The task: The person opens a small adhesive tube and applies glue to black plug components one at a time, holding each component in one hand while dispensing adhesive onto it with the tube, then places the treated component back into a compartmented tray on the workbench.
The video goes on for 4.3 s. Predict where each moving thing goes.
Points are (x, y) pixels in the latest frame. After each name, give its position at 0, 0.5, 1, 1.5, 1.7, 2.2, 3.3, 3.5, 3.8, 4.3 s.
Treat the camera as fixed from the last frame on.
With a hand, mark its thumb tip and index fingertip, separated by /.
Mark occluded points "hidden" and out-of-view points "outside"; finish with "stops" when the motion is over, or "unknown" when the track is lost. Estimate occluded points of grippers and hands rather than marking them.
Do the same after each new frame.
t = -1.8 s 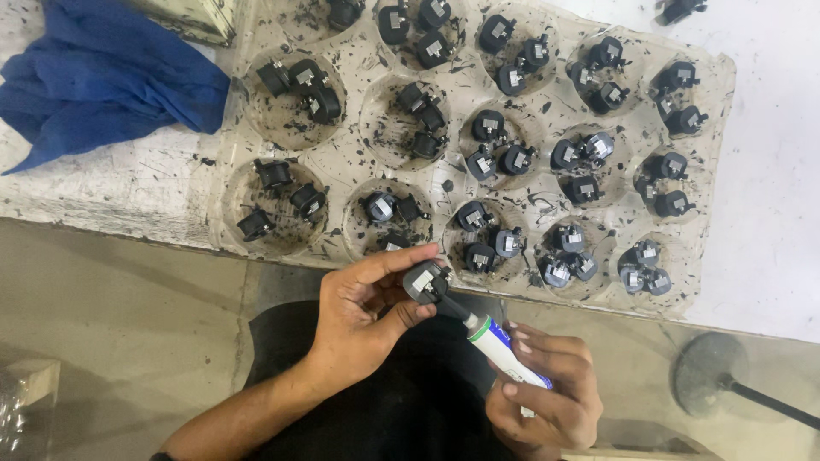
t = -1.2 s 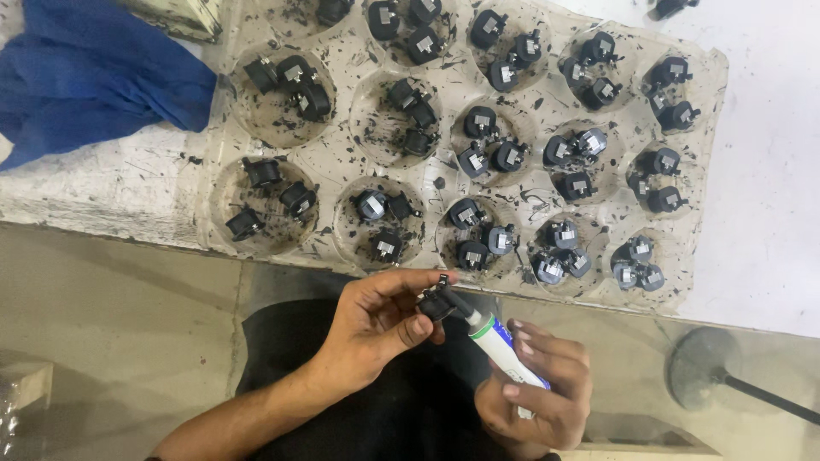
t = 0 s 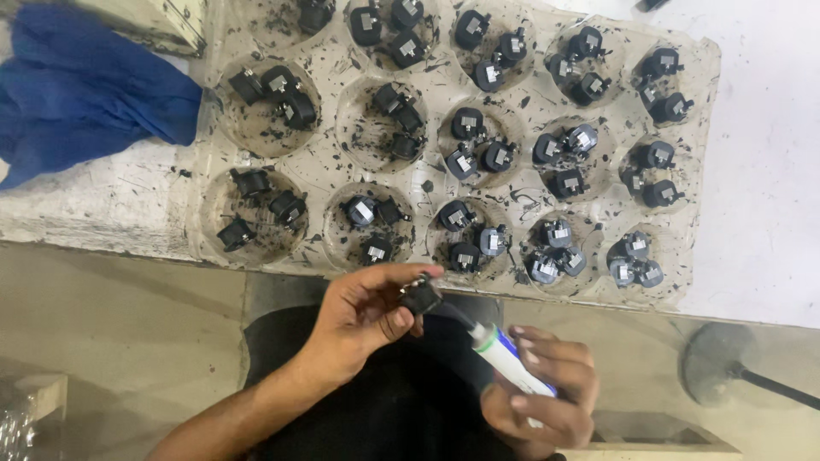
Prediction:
white adhesive tube: (505, 359) (529, 347) (528, 338) (543, 342) (563, 353) (517, 336) (501, 355) (500, 355) (500, 356) (509, 353)
black plug component: (419, 295) hidden hidden hidden outside stops
black plug component: (315, 17) (315, 17) (315, 17) (318, 11) (336, 172) (414, 261) (427, 287) (427, 285) (426, 283) (444, 306)
right hand: (507, 362)/(535, 390) (533, 356)/(561, 379) (529, 347)/(555, 367) (548, 348)/(560, 375) (569, 357)/(595, 376) (516, 339)/(562, 362) (506, 350)/(533, 382) (506, 348)/(532, 381) (506, 350)/(533, 382) (514, 351)/(550, 382)

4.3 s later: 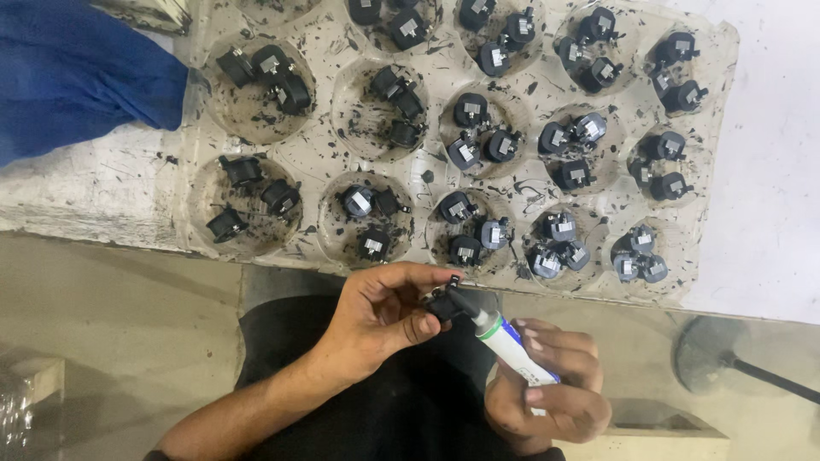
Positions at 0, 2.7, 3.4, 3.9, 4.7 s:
white adhesive tube: (510, 348) (529, 325) (505, 339) (521, 348) (493, 350)
black plug component: (445, 301) hidden (288, 3) stops
black plug component: hidden hidden (408, 278) (380, 273) (418, 284)
right hand: (515, 346)/(551, 378) (529, 334)/(564, 352) (505, 347)/(552, 366) (523, 360)/(568, 380) (484, 354)/(522, 378)

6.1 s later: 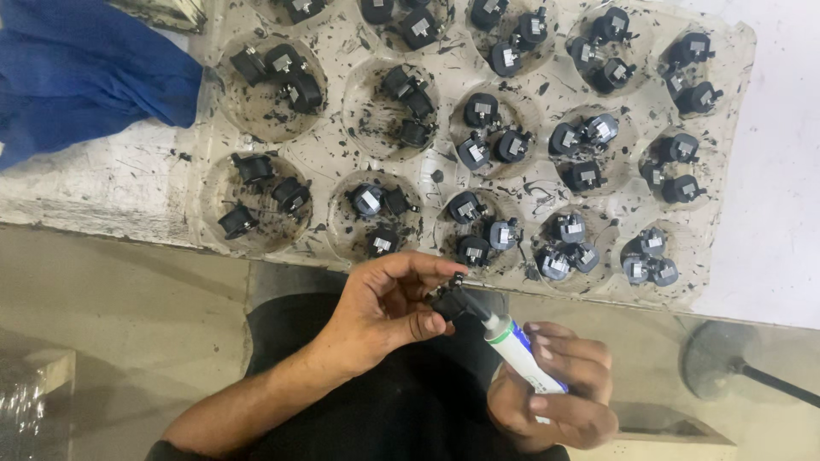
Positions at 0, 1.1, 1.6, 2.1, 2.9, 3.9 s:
white adhesive tube: (516, 352) (538, 343) (515, 333) (518, 326) (542, 332) (496, 348)
black plug component: (448, 301) (377, 170) hidden hidden outside hidden
black plug component: (397, 81) (397, 81) (397, 81) (397, 81) (387, 83) (427, 282)
left hand: (442, 322)/(455, 273) (383, 193)/(373, 145) unknown
right hand: (518, 355)/(560, 386) (532, 341)/(568, 376) (516, 335)/(551, 361) (517, 329)/(550, 354) (545, 338)/(582, 359) (497, 350)/(519, 379)

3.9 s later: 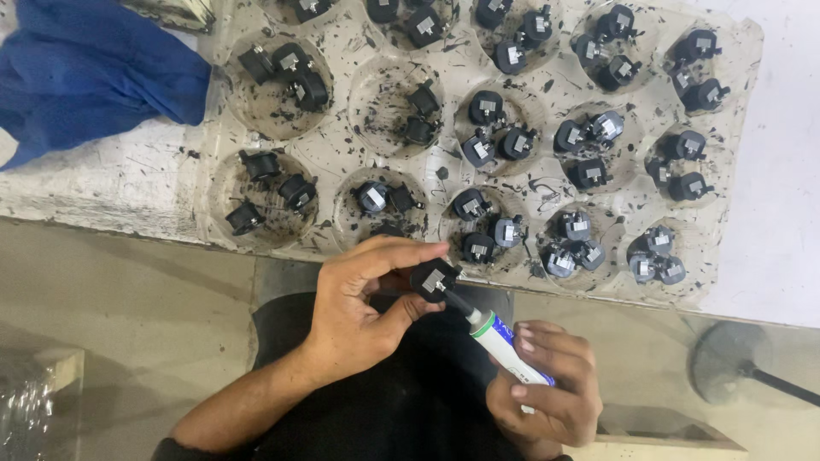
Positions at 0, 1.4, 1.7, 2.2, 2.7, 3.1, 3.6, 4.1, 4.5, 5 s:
white adhesive tube: (502, 346) (526, 342) (513, 341) (515, 341) (525, 352) (552, 343) (538, 338) (533, 335) (555, 332) (528, 345)
black plug component: (433, 279) (444, 290) (449, 293) (447, 292) (438, 294) (381, 91) (367, 89) stops
black plug component: (418, 129) (418, 129) (418, 129) (418, 129) (418, 129) (418, 129) (418, 129) (418, 129) (391, 157) (431, 281)
left hand: (430, 297)/(444, 249) (441, 312)/(453, 261) (442, 312)/(457, 270) (435, 306)/(454, 270) (427, 307)/(443, 267) (389, 118)/(381, 71) (372, 116)/(364, 71) (400, 142)/(413, 115) (398, 190)/(367, 164) (444, 298)/(435, 246)
right hand: (503, 349)/(526, 377) (510, 359)/(550, 376) (498, 370)/(533, 377) (507, 344)/(539, 374) (522, 348)/(558, 381) (549, 347)/(579, 379) (534, 340)/(561, 371) (527, 337)/(558, 367) (553, 336)/(582, 359) (524, 346)/(562, 373)

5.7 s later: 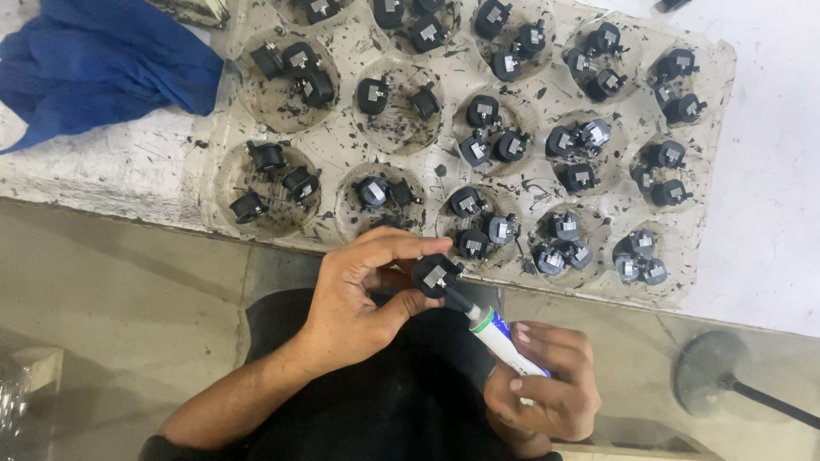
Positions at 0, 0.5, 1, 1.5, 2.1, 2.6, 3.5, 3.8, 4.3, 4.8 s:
white adhesive tube: (501, 342) (501, 341) (500, 337) (510, 335) (508, 333) (536, 334) (522, 327) (519, 330) (534, 314) (503, 338)
black plug component: (434, 275) (434, 270) (429, 266) (447, 290) (441, 287) (404, 187) (407, 138) stops
black plug component: (424, 101) (424, 101) (424, 101) (424, 101) (424, 101) (424, 101) (425, 106) (420, 143) (407, 220) (429, 272)
left hand: (432, 294)/(445, 246) (435, 294)/(447, 242) (437, 294)/(445, 241) (443, 312)/(457, 267) (425, 300)/(447, 267) (404, 213)/(399, 167) (411, 119)/(412, 96) (428, 105)/(437, 72) (419, 245)/(413, 193) (433, 292)/(434, 246)
right hand: (505, 340)/(523, 372) (503, 347)/(522, 372) (497, 357)/(523, 369) (494, 382)/(531, 366) (484, 382)/(520, 366) (522, 332)/(560, 362) (512, 327)/(544, 357) (513, 333)/(546, 361) (523, 320)/(565, 342) (498, 334)/(545, 368)

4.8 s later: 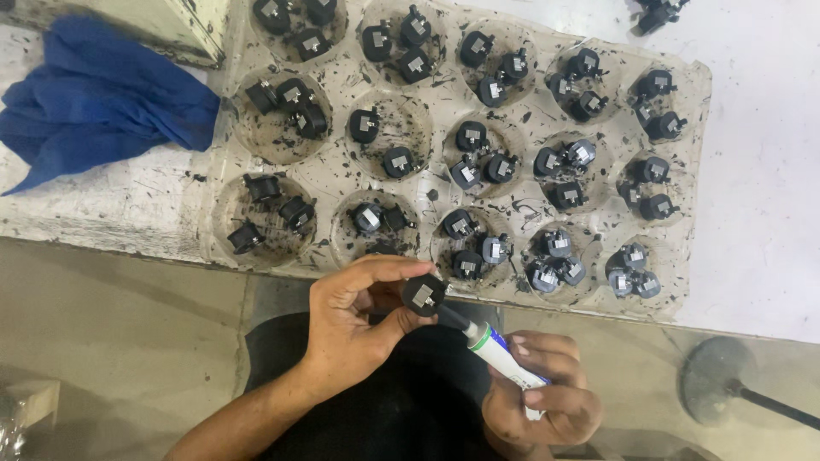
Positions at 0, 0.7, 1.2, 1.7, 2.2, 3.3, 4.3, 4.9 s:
white adhesive tube: (500, 356) (497, 360) (499, 361) (528, 368) (510, 356) (530, 357) (496, 348) (520, 350)
black plug component: (423, 295) (426, 296) (426, 293) (442, 311) (443, 314) (405, 137) (409, 127) (409, 127)
black plug component: (263, 96) (263, 96) (263, 96) (263, 96) (263, 96) (263, 96) (259, 96) (262, 125)
left hand: (429, 312)/(427, 267) (429, 319)/(432, 269) (428, 319)/(432, 267) (440, 333)/(447, 284) (434, 333)/(448, 291) (409, 162)/(399, 121) (266, 113)/(261, 75) (286, 138)/(262, 79)
right hand: (495, 352)/(543, 385) (492, 361)/(533, 390) (506, 356)/(535, 391) (521, 364)/(567, 395) (512, 356)/(540, 387) (524, 354)/(559, 382) (492, 349)/(527, 377) (517, 357)/(549, 378)

